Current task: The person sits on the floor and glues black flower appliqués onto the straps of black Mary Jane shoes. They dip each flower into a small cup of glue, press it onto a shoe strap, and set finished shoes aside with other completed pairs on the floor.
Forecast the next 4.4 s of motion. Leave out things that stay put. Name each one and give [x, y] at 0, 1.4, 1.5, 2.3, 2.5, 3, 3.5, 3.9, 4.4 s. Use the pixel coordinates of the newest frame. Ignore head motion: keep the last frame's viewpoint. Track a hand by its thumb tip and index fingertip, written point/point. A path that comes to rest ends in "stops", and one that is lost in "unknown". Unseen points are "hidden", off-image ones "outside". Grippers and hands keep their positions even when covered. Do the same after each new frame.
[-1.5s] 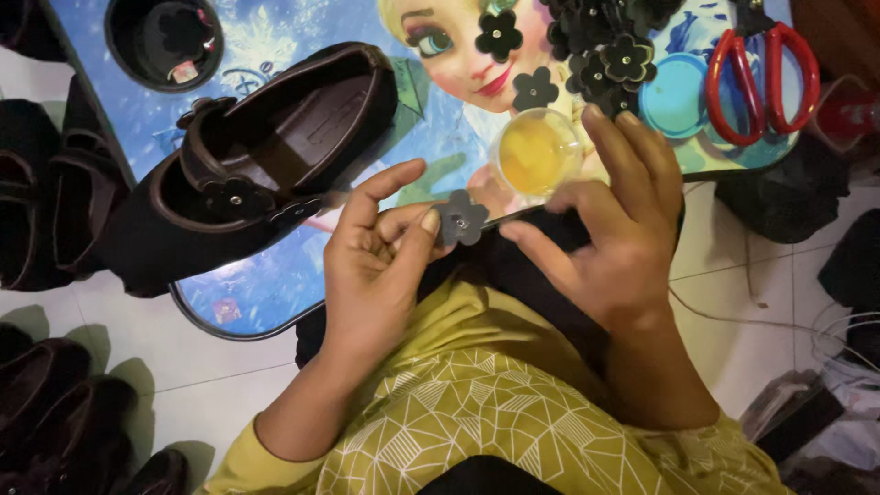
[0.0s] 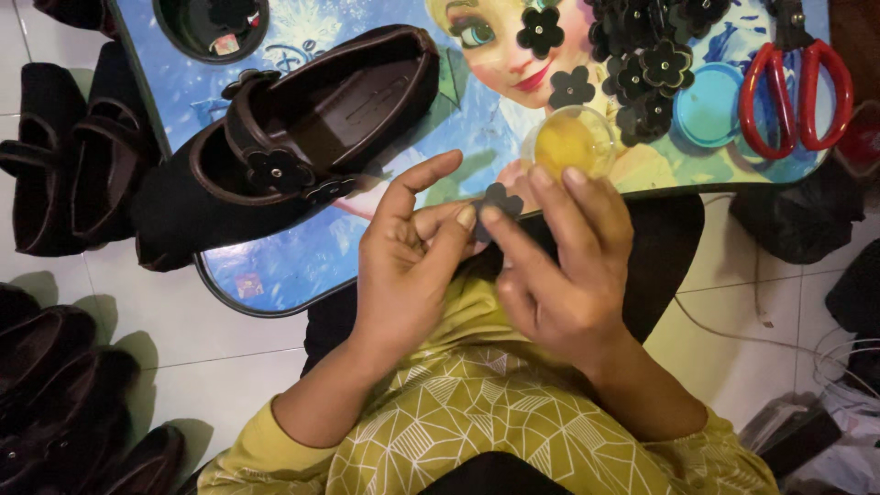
black Mary Jane shoe with flowers: [286, 146] [266, 136] [274, 135] [289, 198] [288, 198] [299, 202] [313, 200] stops
black flower appliqué: [498, 209] [328, 155] [317, 148] [361, 225] [369, 215] [355, 225] [350, 228] [342, 232] [338, 233]
left hand: [468, 216]/[457, 162] [136, 124]/[103, 73] [161, 114]/[119, 61] [255, 214]/[254, 142] [255, 222]/[248, 145] [311, 235]/[271, 155] [335, 236]/[284, 159] stops
right hand: [517, 254]/[495, 210] [365, 153]/[362, 17] [348, 141]/[338, 7] [387, 214]/[388, 115] [396, 208]/[406, 111] [396, 229]/[432, 142] [390, 240]/[420, 159] [384, 251]/[404, 172] [380, 256]/[405, 164]

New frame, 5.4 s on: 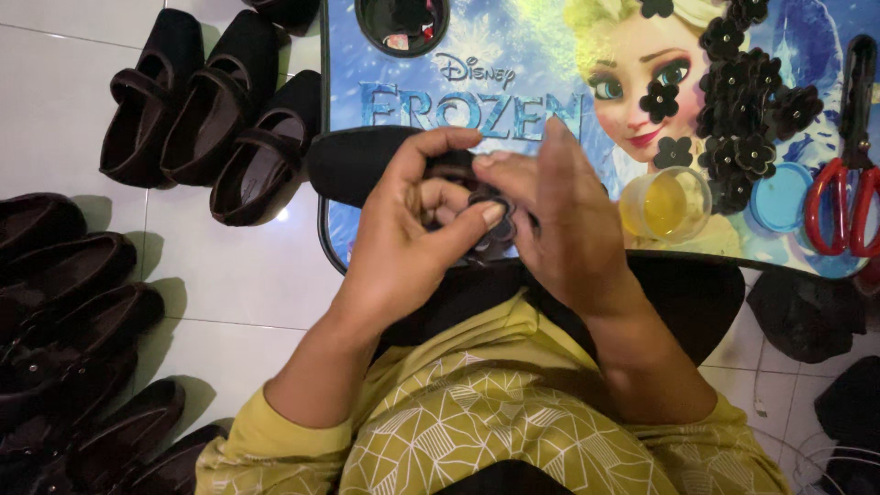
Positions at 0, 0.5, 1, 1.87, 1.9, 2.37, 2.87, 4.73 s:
black Mary Jane shoe with flowers: [461, 186] [476, 154] [477, 148] [482, 149] [482, 149] [479, 149] [480, 143] [475, 130]
black flower appliqué: [491, 214] [478, 173] [485, 176] [484, 170] [484, 169] [483, 163] [487, 150] hidden
left hand: [493, 215]/[471, 140] [457, 114]/[463, 75] [494, 171]/[485, 85] [488, 168]/[486, 89] [488, 166]/[487, 91] [484, 167]/[477, 78] [489, 152]/[483, 70] [531, 79]/[528, 66]
right hand: [507, 197]/[550, 132] [509, 142]/[543, 35] [501, 130]/[481, 41] [478, 197]/[553, 92] [477, 197]/[551, 91] [466, 216]/[560, 95] [472, 210]/[561, 89] unknown

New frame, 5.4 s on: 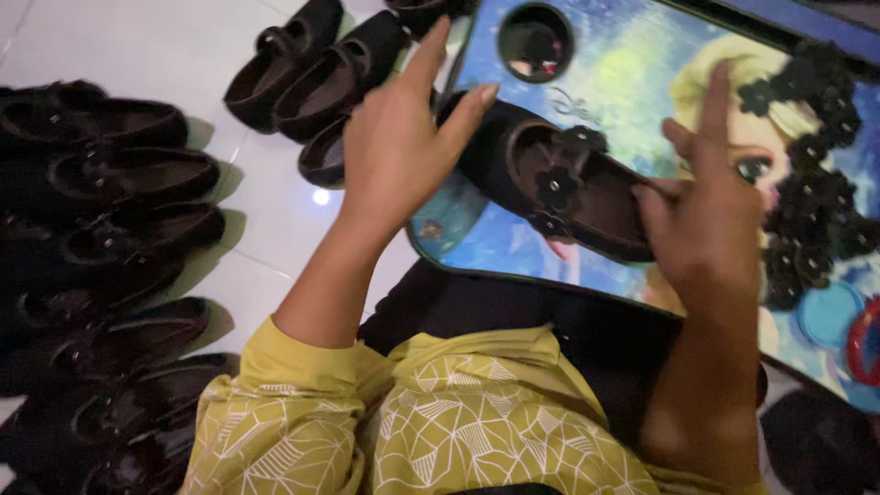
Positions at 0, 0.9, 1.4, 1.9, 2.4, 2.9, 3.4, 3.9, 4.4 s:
black Mary Jane shoe with flowers: [553, 179] outside outside [103, 271] stops
black flower appliqué: [555, 186] outside [48, 299] [127, 272] stops
black flower appliqué: [720, 194] [720, 194] [720, 194] [720, 194] [720, 194] [720, 194] [723, 198] [642, 234] [605, 296]
left hand: [492, 94]/[441, 22] outside outside unknown
right hand: [643, 188]/[745, 73] [498, 179]/[540, 115] [519, 207]/[589, 129] [586, 241]/[577, 169] outside outside [699, 332]/[751, 298] [723, 356]/[760, 327] [685, 363]/[731, 345]

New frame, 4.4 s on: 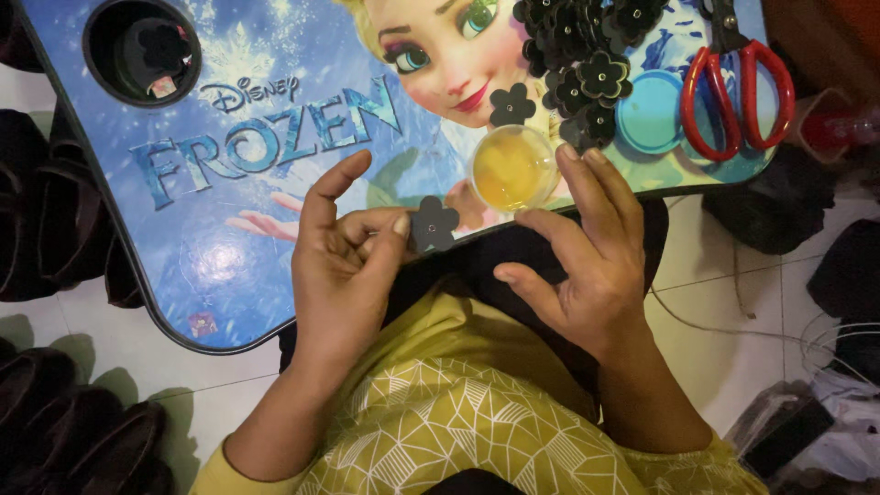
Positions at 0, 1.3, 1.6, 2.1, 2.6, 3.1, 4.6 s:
black flower appliqué: [432, 226] [457, 254] [443, 260] [425, 278] [404, 284] [363, 241] [336, 251]
black Mary Jane shoe: [106, 244] [106, 244] [106, 244] [106, 244] [106, 244] [92, 226] [320, 196]
left hand: [402, 222]/[364, 161] [410, 255]/[374, 181] [403, 260]/[366, 182] [371, 282]/[346, 197] [192, 314]/[181, 257] [100, 237]/[74, 216] [309, 317]/[282, 243]
right hand: [494, 268]/[527, 219] [484, 285]/[445, 267] [485, 276]/[442, 256] [461, 274]/[449, 252] [397, 272]/[410, 205] [352, 260]/[353, 174] [348, 249]/[333, 153]

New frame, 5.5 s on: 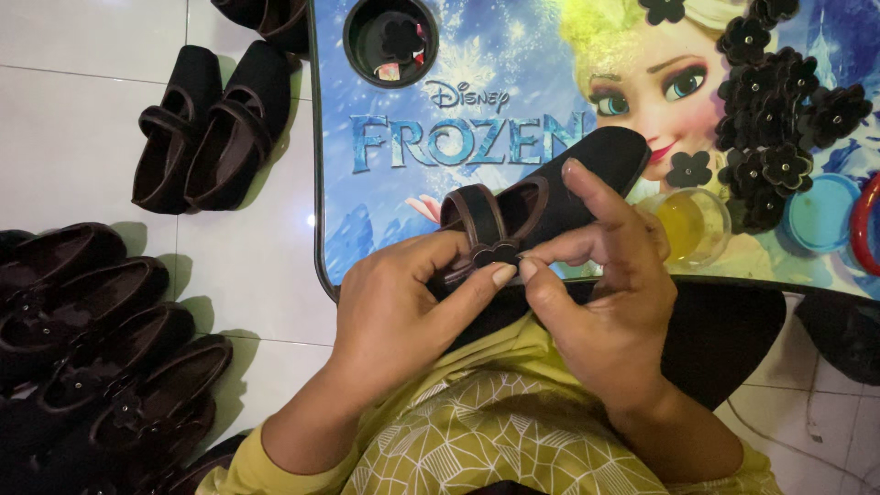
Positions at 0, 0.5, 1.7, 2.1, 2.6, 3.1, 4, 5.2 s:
black flower appliqué: [496, 258] [493, 259] [488, 266] [441, 240] hidden hidden hidden hidden
black Mary Jane shoe: [529, 220] [529, 219] [516, 228] [448, 217] [443, 151] [449, 140] stops
small clear cup of yellow glue: [690, 227] [690, 227] [690, 227] [690, 227] [690, 227] [690, 227] [678, 237] [677, 241]
left hand: [503, 276]/[469, 271] [497, 274]/[461, 277] [484, 260]/[459, 255] [438, 258]/[406, 253] [498, 195]/[474, 133] [676, 290]/[705, 223] [654, 276]/[667, 175] [655, 277]/[667, 185]
right hand: [526, 269]/[577, 172] [520, 272]/[564, 176] [526, 315]/[548, 268] [640, 357]/[835, 401] [794, 326]/[786, 267] [769, 307]/[732, 255] [743, 299]/[713, 247] [753, 317]/[714, 245]

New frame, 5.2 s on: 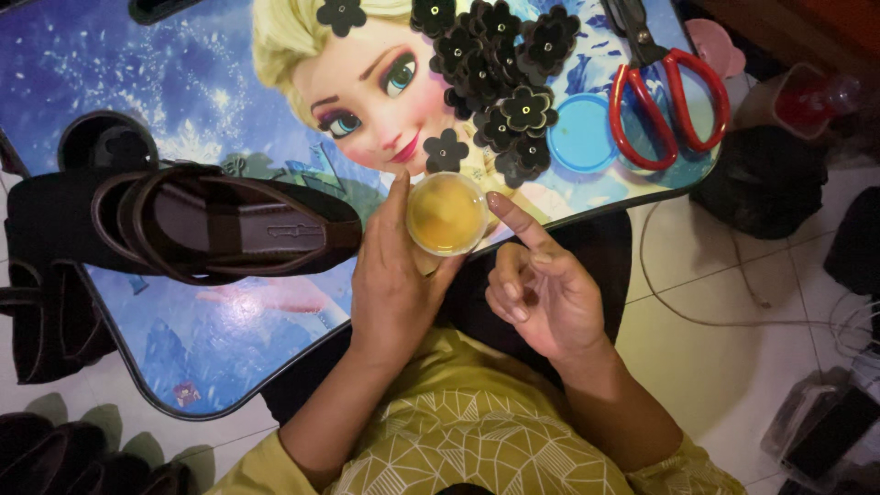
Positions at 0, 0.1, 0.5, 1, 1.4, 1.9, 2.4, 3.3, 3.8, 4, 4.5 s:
right hand: [537, 256]/[494, 199] [519, 265]/[488, 200] [467, 277]/[487, 212] [523, 250]/[498, 224] [525, 217]/[499, 214] [518, 223]/[493, 195] [502, 264]/[493, 202] [506, 269]/[493, 228] [518, 252]/[499, 230] [507, 253]/[495, 230] [478, 280]/[493, 213]

